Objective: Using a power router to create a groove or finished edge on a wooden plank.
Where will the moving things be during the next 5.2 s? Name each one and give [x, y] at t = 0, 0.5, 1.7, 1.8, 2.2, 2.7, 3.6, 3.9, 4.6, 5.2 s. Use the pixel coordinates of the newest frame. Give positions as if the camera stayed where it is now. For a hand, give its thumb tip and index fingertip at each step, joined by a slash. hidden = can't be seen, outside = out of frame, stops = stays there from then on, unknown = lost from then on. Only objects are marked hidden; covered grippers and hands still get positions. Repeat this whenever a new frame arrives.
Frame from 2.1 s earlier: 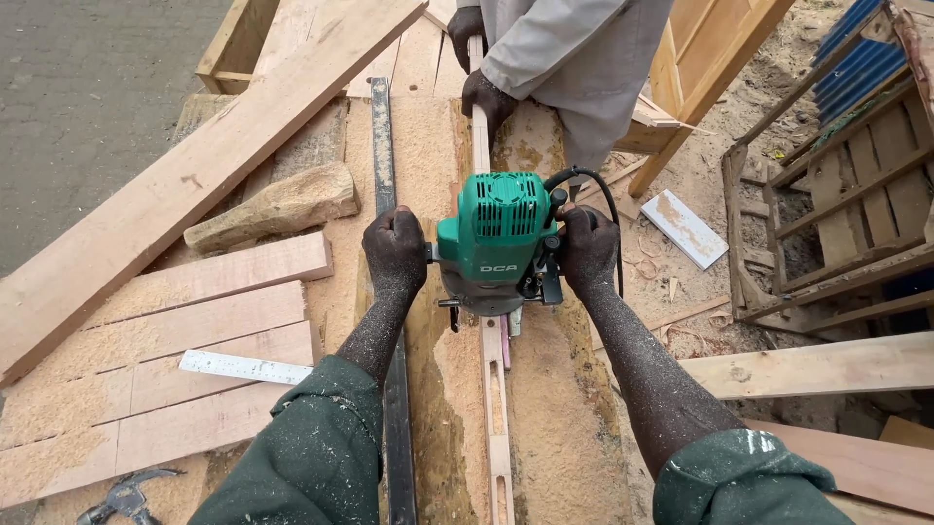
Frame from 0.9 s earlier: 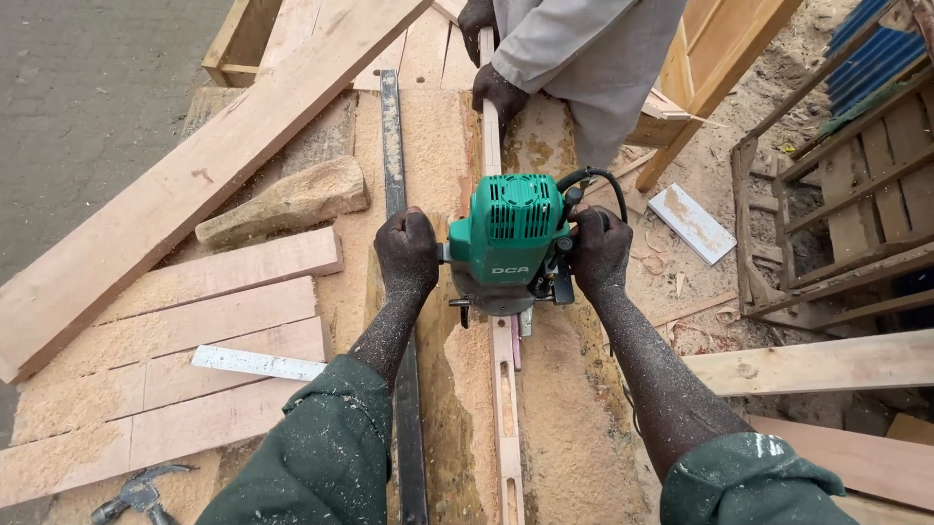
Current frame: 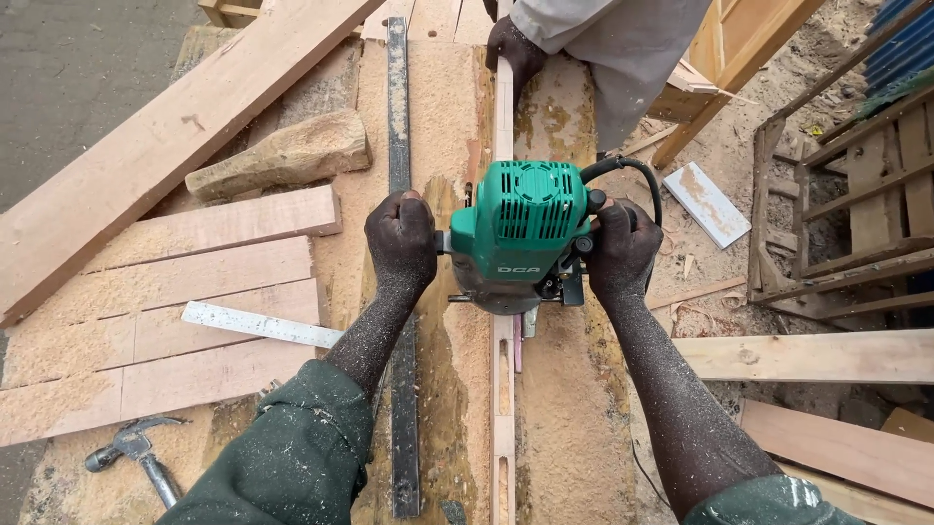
green DCA power router: [521, 238] [520, 222] [513, 249] [518, 243] [514, 250] [513, 202] [512, 274] [510, 270] [515, 234] [509, 275]
left hand: [407, 186]/[425, 219] [408, 179]/[422, 205] [392, 201]/[411, 229] [391, 196]/[410, 224] [391, 200]/[409, 228] [403, 158]/[418, 184] [385, 230]/[402, 256] [389, 224]/[406, 252] [393, 191]/[409, 218] [390, 230]/[410, 256]
right hand: [613, 193]/[601, 219] [607, 182]/[593, 203] [614, 210]/[598, 228] [612, 207]/[594, 228] [609, 211]/[596, 232] [603, 164]/[589, 183] [613, 232]/[598, 255] [605, 232]/[590, 252] [613, 197]/[595, 214] [600, 239]/[586, 258]

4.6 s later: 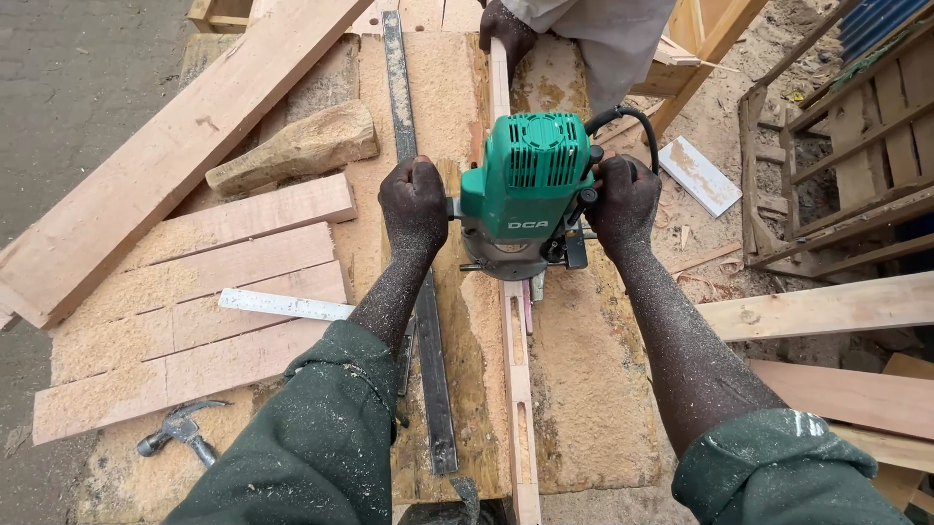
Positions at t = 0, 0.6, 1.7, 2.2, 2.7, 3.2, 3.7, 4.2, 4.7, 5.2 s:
green DCA power router: [528, 195] [527, 232] [529, 233] [519, 162] [528, 201] [520, 201] [524, 154] [542, 323] [528, 200] [519, 51]
left hand: [416, 161]/[430, 187] [416, 197]/[435, 222] [417, 192]/[434, 219] [416, 125]/[432, 152] [414, 159]/[430, 186] [415, 164]/[433, 192] [413, 112]/[430, 142] [412, 273]/[432, 308] [406, 159]/[427, 190] [418, 14]/[430, 46]
right hand: [614, 155]/[600, 174] [607, 192]/[595, 213] [609, 187]/[597, 208] [591, 123]/[580, 144] [615, 156]/[598, 176] [599, 161]/[587, 184] [606, 116]/[594, 135] [641, 266]/[624, 289] [611, 148]/[596, 172] [586, 7]/[578, 38]

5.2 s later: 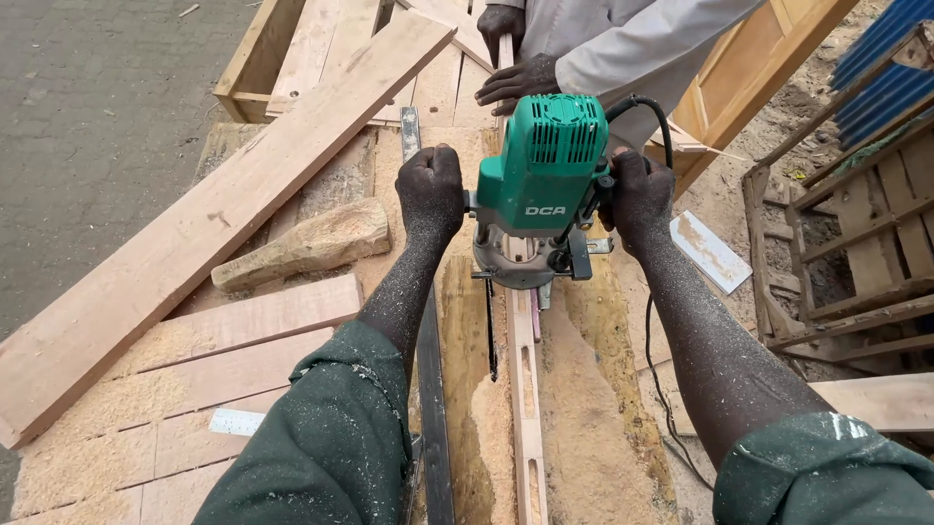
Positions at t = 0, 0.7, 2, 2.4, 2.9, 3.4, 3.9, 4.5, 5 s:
green DCA power router: [543, 187] [532, 127] [528, 136] [527, 134] [522, 145] [529, 146] [535, 190] [532, 197] [523, 213]
left hand: [440, 150]/[451, 177] [440, 94]/[449, 121] [443, 104]/[452, 128] [440, 103]/[450, 123] [442, 111]/[452, 136] [437, 115]/[450, 139] [434, 152]/[447, 179] [432, 156]/[447, 184] [435, 167]/[450, 193]
right hand: [613, 150]/[604, 176] [596, 94]/[587, 118] [592, 101]/[582, 121] [591, 99]/[584, 119] [594, 123]/[587, 141] [595, 116]/[584, 135] [603, 156]/[591, 176] [603, 163]/[592, 182] [595, 181]/[590, 200]

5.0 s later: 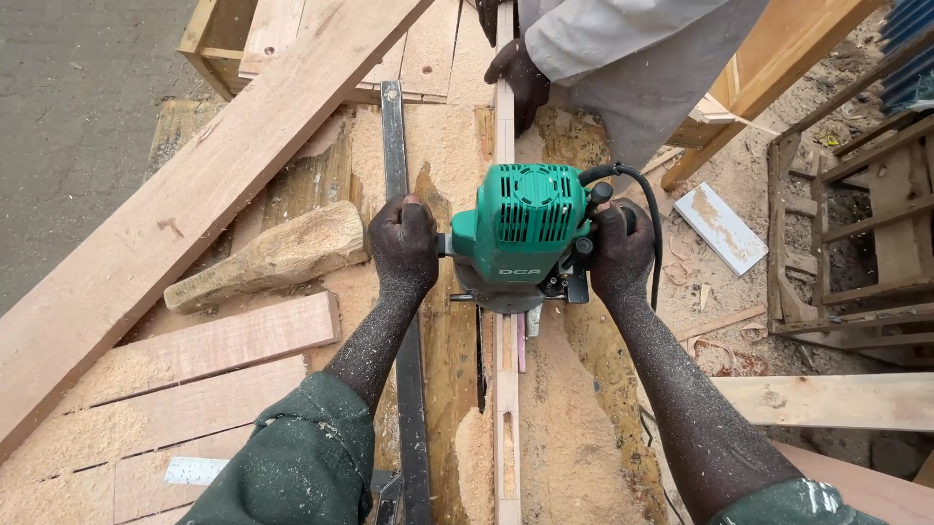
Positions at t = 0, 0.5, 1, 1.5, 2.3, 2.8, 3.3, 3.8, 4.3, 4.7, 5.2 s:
green DCA power router: [522, 239] [534, 216] [534, 205] [530, 184] [524, 170] [525, 222] [523, 213] [521, 192] [523, 236] [523, 223] [522, 216]
left hand: [415, 189]/[433, 219] [409, 165]/[423, 197] [411, 156]/[427, 185] [415, 139]/[430, 166] [409, 128]/[424, 155] [403, 174]/[419, 199] [402, 167]/[423, 192] [407, 149]/[421, 177] [399, 188]/[416, 213] [397, 183]/[416, 212] [402, 173]/[419, 200]
right hand: [613, 198]/[606, 218] [622, 178]/[612, 210] [625, 164]/[615, 190] [618, 148]/[607, 171] [609, 135]/[597, 162] [616, 185]/[600, 210] [620, 179]/[609, 200] [608, 158]/[597, 183] [613, 195]/[598, 221] [616, 190]/[606, 211] [610, 182]/[595, 203]

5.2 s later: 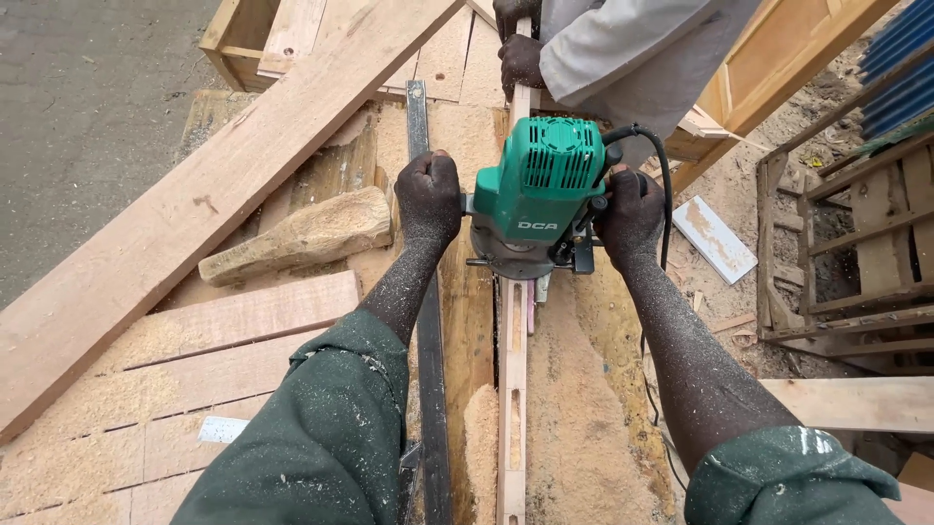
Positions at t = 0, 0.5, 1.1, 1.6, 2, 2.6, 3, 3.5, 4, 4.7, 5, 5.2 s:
green DCA power router: [541, 197] [544, 218] [550, 214] [542, 187] [546, 171] [542, 155] [547, 152] [540, 152] [542, 227] [544, 237] [540, 225] [540, 177]
left hand: [438, 153]/[449, 179] [437, 175]/[446, 204] [444, 169]/[453, 195] [440, 151]/[451, 178] [443, 130]/[453, 154] [444, 116]/[453, 141] [446, 111]/[456, 135] [441, 115]/[453, 138] [434, 181]/[445, 208] [432, 190]/[445, 219] [431, 178]/[448, 204] [436, 138]/[449, 164]
right hand: [619, 170]/[605, 189] [627, 192]/[618, 213] [626, 183]/[617, 206] [612, 168]/[603, 188] [616, 145]/[606, 168] [608, 131]/[600, 153] [619, 124]/[610, 143] [608, 127]/[599, 147] [626, 194]/[615, 214] [627, 205]/[617, 226] [617, 191]/[610, 214] [608, 151]/[601, 175]

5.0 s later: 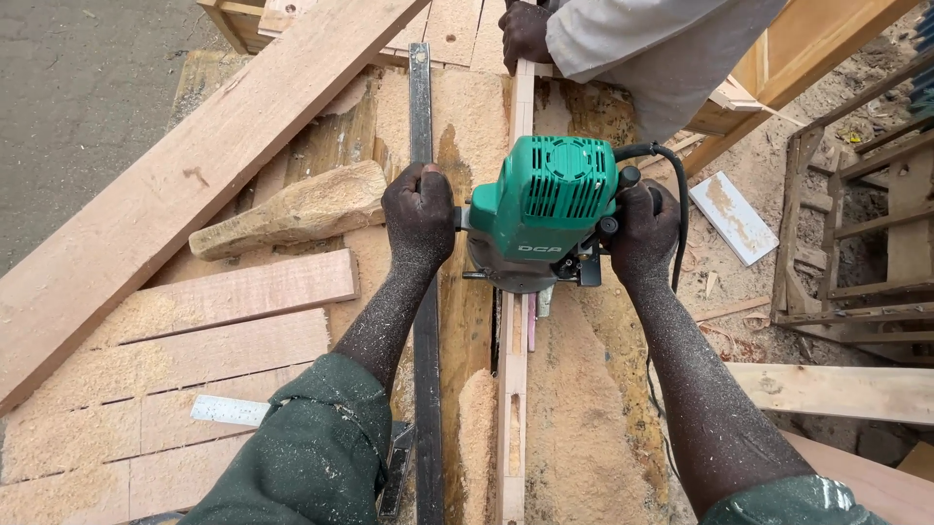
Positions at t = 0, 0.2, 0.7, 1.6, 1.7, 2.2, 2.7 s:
green DCA power router: [543, 214] [545, 158] [549, 180] [539, 137] [541, 141] [542, 220] [542, 137]
left hand: [421, 161]/[441, 190] [430, 113]/[445, 142] [427, 129]/[440, 158] [427, 91]/[440, 120] [427, 94]/[441, 122] [421, 168]/[434, 197] [430, 91]/[443, 121]
right hand: [631, 176]/[621, 202] [624, 130]/[615, 156] [626, 146]/[618, 172] [617, 109]/[610, 138] [616, 112]/[608, 140] [642, 186]/[632, 216] [618, 115]/[614, 144]

